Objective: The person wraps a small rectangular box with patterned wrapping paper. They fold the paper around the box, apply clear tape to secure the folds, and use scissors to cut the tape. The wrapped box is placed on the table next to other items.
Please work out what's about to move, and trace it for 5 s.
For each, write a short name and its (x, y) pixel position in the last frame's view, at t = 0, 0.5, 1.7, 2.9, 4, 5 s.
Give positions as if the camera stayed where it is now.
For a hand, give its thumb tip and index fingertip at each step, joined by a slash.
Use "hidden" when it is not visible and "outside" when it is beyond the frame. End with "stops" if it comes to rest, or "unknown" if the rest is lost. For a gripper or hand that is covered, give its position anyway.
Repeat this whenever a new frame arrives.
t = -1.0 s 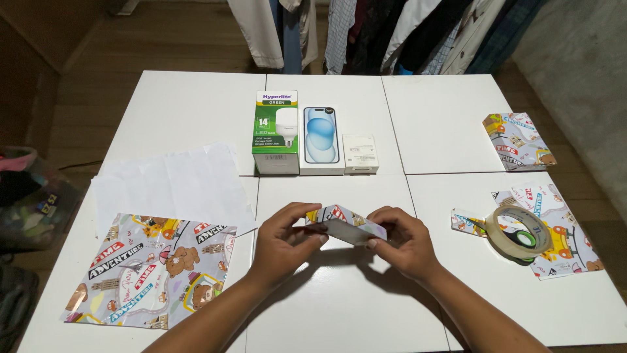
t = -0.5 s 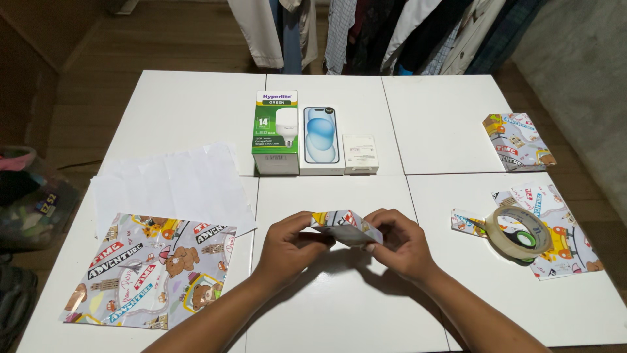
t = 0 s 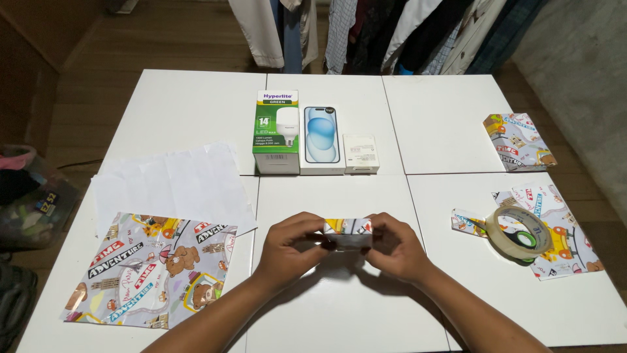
small flat box wrapped in cartoon paper: (348, 232) (358, 235) (359, 235) (353, 234) (339, 226) (421, 151)
left hand: (325, 250)/(330, 225) (333, 252)/(336, 227) (339, 262)/(341, 231) (329, 250)/(334, 228) (318, 238)/(325, 222) (411, 167)/(412, 167)
right hand: (367, 253)/(362, 234) (359, 259)/(352, 237) (364, 262)/(355, 242) (384, 237)/(380, 215) (371, 240)/(363, 217) (441, 171)/(436, 162)

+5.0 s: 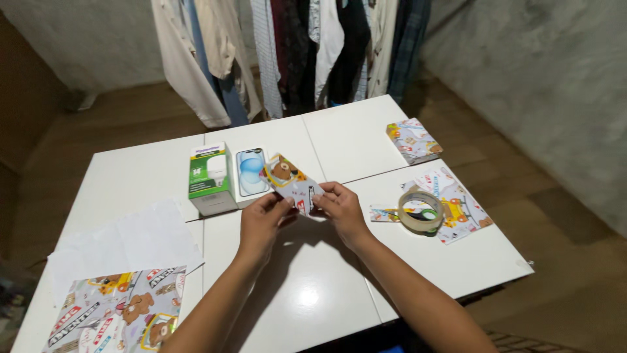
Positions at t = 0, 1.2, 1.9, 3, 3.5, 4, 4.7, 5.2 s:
small flat box wrapped in cartoon paper: (293, 184) (370, 170) (374, 169) (372, 168) (369, 175) stops
left hand: (288, 199)/(293, 198) (366, 175)/(362, 181) (367, 173)/(366, 179) (367, 172)/(359, 166) (358, 163)/(357, 174) (285, 203)/(279, 191) (229, 323)/(221, 300) (172, 340)/(158, 335)
right hand: (316, 196)/(314, 190) (419, 178)/(411, 162) (418, 180)/(411, 167) (416, 178)/(410, 166) (422, 181)/(417, 163) (427, 163)/(425, 155) (353, 213)/(354, 209) (308, 269)/(305, 259)

